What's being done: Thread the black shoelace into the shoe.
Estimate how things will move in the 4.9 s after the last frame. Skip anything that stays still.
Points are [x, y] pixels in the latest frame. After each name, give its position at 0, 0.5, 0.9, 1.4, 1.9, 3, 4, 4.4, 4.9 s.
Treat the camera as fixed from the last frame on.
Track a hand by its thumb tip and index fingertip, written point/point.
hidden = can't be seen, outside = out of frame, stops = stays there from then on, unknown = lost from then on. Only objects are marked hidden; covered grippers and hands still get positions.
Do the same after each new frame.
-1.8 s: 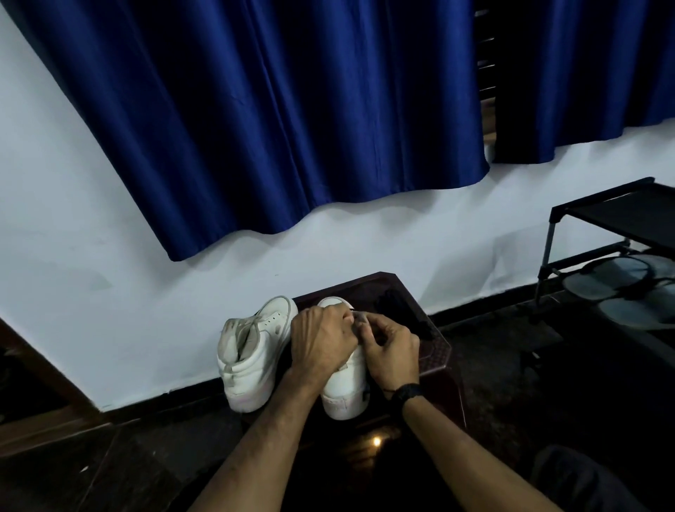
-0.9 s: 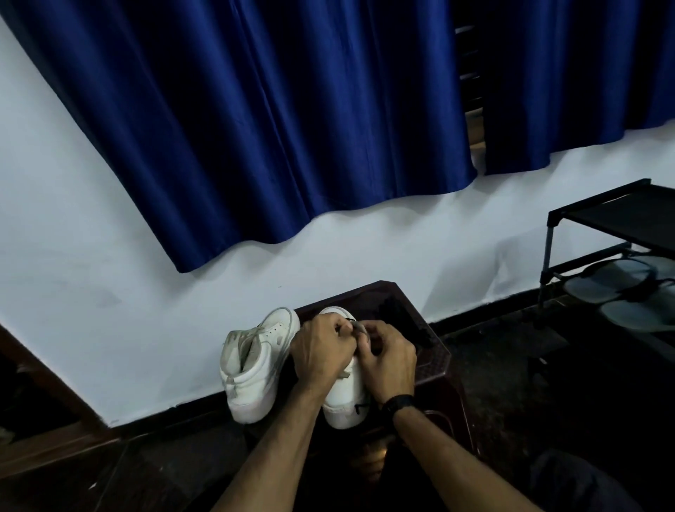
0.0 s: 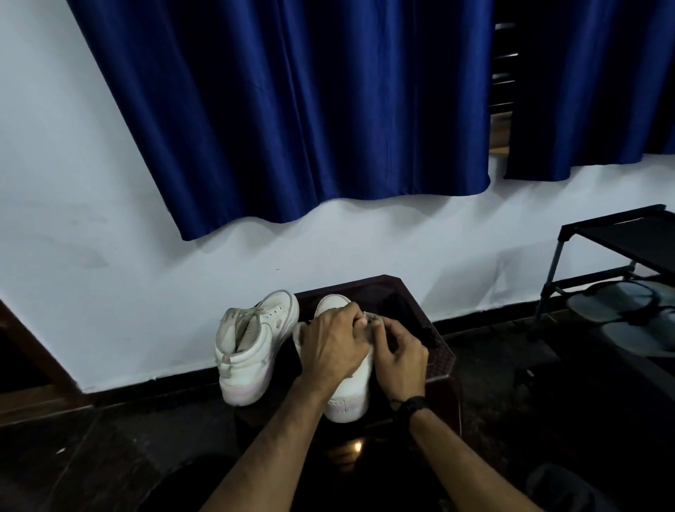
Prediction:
white high-top sneaker: [347, 374] [346, 375] [345, 372] [344, 367] [351, 368] [340, 361] stops
black shoelace: [369, 317] [368, 317] [360, 313] [359, 313] [357, 314] [330, 317] [336, 316] stops
left hand: [362, 319]/[357, 323] [362, 321]/[357, 325] [356, 315]/[354, 317] [359, 311]/[354, 314] [358, 325]/[352, 306] [314, 327]/[303, 316] [299, 329]/[297, 334] [299, 331]/[295, 333] [307, 323]/[299, 328]
right hand: [377, 322]/[368, 317] [376, 324]/[364, 314] [370, 318]/[360, 313] [371, 310]/[369, 315] [425, 279]/[422, 291] [357, 330]/[347, 313] [366, 329]/[363, 306] stops

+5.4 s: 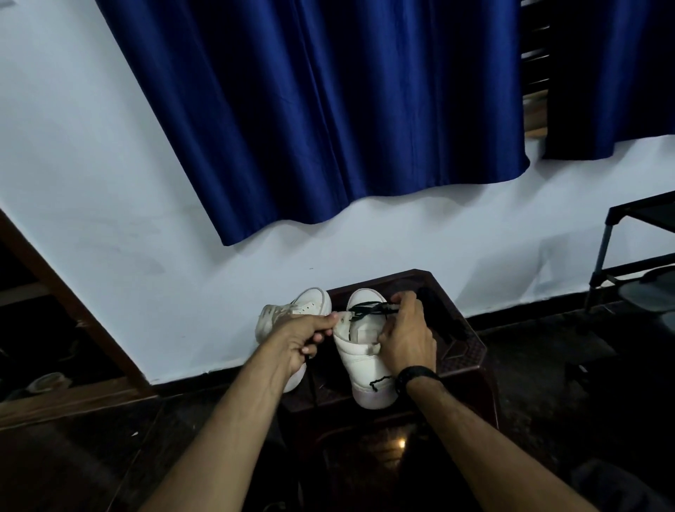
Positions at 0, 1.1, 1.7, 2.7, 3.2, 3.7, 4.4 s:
white high-top sneaker: [365, 348] [364, 353] [365, 352] [364, 354] [349, 271] [350, 290] [358, 341]
black shoelace: [368, 309] [360, 314] [363, 312] [362, 311] [356, 280] [356, 293] [355, 305]
left hand: [339, 319]/[334, 324] [286, 274]/[284, 281] [349, 334]/[335, 335] [345, 338]/[328, 328] [331, 315]/[320, 315] [338, 322]/[326, 342] [340, 311]/[322, 318]
right hand: [390, 329]/[394, 303] [399, 242]/[395, 256] [391, 317]/[399, 303] [379, 318]/[417, 300] [373, 312]/[388, 313] [381, 323]/[393, 325] [369, 306]/[388, 313]

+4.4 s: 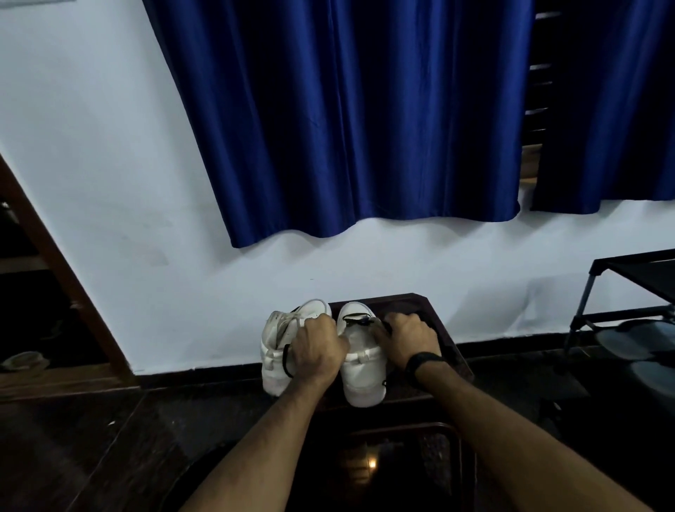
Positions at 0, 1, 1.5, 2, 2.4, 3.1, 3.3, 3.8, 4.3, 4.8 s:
black shoelace: [359, 321] [360, 291] [362, 266] [361, 256] [355, 254] [359, 282] [360, 281] [356, 301] [350, 305] [351, 305]
left hand: [345, 325]/[327, 329] [349, 184]/[327, 186] [352, 157]/[347, 167] [353, 164]/[344, 162] [324, 164]/[321, 164] [340, 231]/[354, 223] [354, 249]/[375, 260] [362, 274]/[362, 272] [360, 272]/[352, 270] [358, 273]/[351, 273]
right hand: [371, 324]/[388, 332] [380, 178]/[396, 177] [359, 150]/[370, 156] [349, 137]/[354, 148] [354, 211]/[334, 231] [359, 241]/[349, 240] [369, 244]/[355, 239] [362, 291]/[356, 284] [361, 291]/[351, 293] [356, 283]/[344, 289]

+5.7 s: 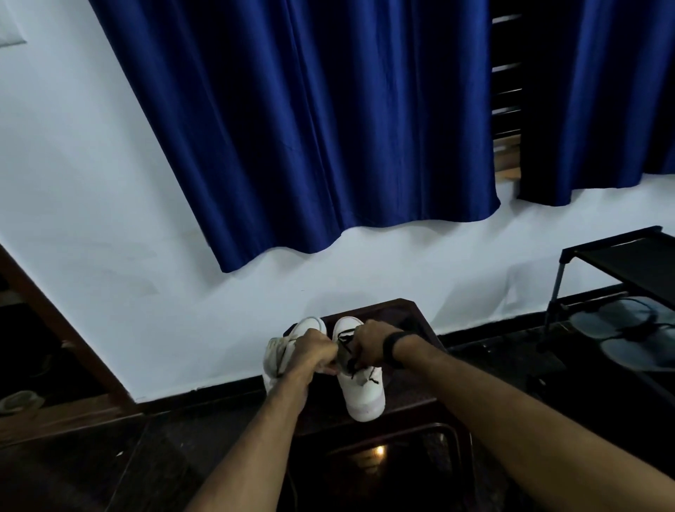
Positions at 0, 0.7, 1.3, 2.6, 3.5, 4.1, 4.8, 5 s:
white high-top sneaker: [360, 373] [357, 375] [353, 371] [357, 359] stops
white high-top sneaker: [285, 354] [285, 354] [285, 354] [311, 358] [299, 373] stops
black shoelace: [395, 317] [395, 317] [395, 317] [412, 331] [380, 272] [337, 196] [312, 217] [305, 253]
left hand: [329, 356]/[337, 357] [340, 363]/[338, 355] [343, 358]/[336, 362] [322, 369]/[305, 361] [367, 253]/[369, 259] [283, 204]/[287, 206] [276, 199]/[285, 211] [223, 232]/[213, 236]
right hand: [352, 364]/[357, 355] [352, 360]/[360, 360] [351, 371]/[359, 362] [407, 363]/[410, 339] [380, 244]/[378, 247] [373, 192]/[373, 213] [337, 212]/[339, 208] [359, 242]/[357, 260]

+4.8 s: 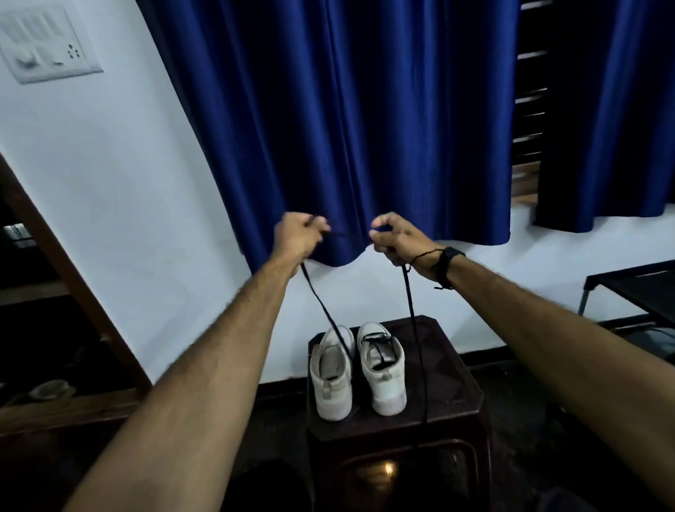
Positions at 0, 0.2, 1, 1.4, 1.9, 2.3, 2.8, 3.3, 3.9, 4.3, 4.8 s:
white high-top sneaker: [332, 373] [332, 373] [332, 373] [332, 373] [332, 373] [332, 373] [332, 373] [332, 373] [333, 366] [333, 361] [334, 345]
black shoelace: [348, 235] [339, 268] [349, 317] [377, 294] [387, 311] [390, 323] [381, 326] [360, 345] [336, 349] [338, 354] [352, 358]
left hand: [318, 219]/[325, 229] [268, 246]/[257, 248] [305, 303]/[300, 297] [387, 304]/[393, 318] [380, 308]/[381, 306] [377, 329]/[384, 334] [383, 331]/[387, 344] [373, 332]/[363, 346] [325, 335]/[313, 347] [325, 349]/[319, 352] [331, 360]/[334, 342]
right hand: [374, 234]/[375, 230] [392, 261]/[389, 278] [403, 272]/[400, 286] [391, 265]/[382, 262] [394, 284]/[384, 277] [405, 284]/[396, 277] [393, 285]/[384, 277] [366, 341]/[356, 318] [339, 303]/[340, 311] [335, 334]/[333, 336] [341, 326]/[341, 324]

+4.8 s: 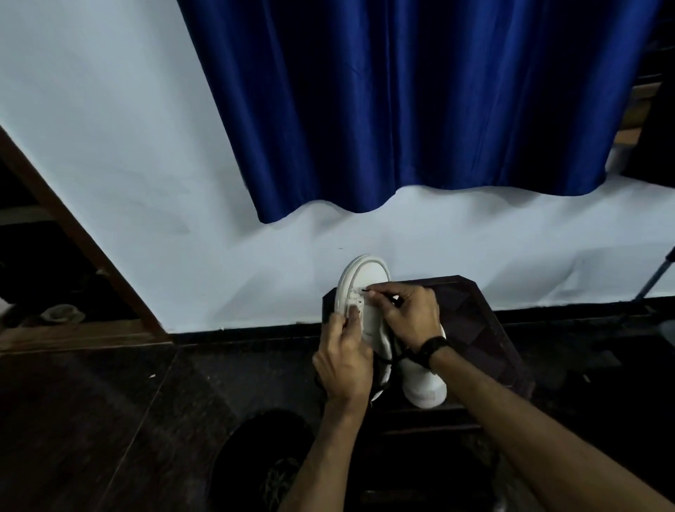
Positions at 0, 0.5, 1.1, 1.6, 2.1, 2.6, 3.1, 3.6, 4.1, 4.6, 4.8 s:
white high-top sneaker: [422, 369] [422, 369] [422, 369] [422, 369] [423, 361] [425, 341] [458, 341] stops
white high-top sneaker: [364, 320] [366, 323] [367, 327] [371, 324] [367, 325] [349, 326] [363, 321] [357, 319] [368, 323] [361, 349] [361, 357]
black shoelace: [390, 343] [397, 350] [388, 338] [397, 338] [388, 311] [388, 311] [371, 305] [364, 293] [382, 296] [362, 323] [352, 333]
left hand: [355, 332]/[359, 310] [362, 332]/[365, 310] [364, 330]/[360, 306] [368, 340]/[369, 302] [360, 342]/[362, 304] [343, 338]/[338, 306] [362, 330]/[355, 303] [359, 338]/[354, 307] [363, 331]/[362, 305] [339, 311]/[319, 315] [324, 318]/[327, 316]
right hand: [370, 292]/[369, 289] [381, 298]/[378, 300] [373, 288]/[358, 296] [373, 294]/[359, 268] [391, 356]/[408, 348] [425, 343]/[439, 310] [367, 310]/[368, 314] [360, 310]/[372, 321] [397, 344]/[392, 336] [386, 358]/[381, 347] [369, 354]/[363, 319]

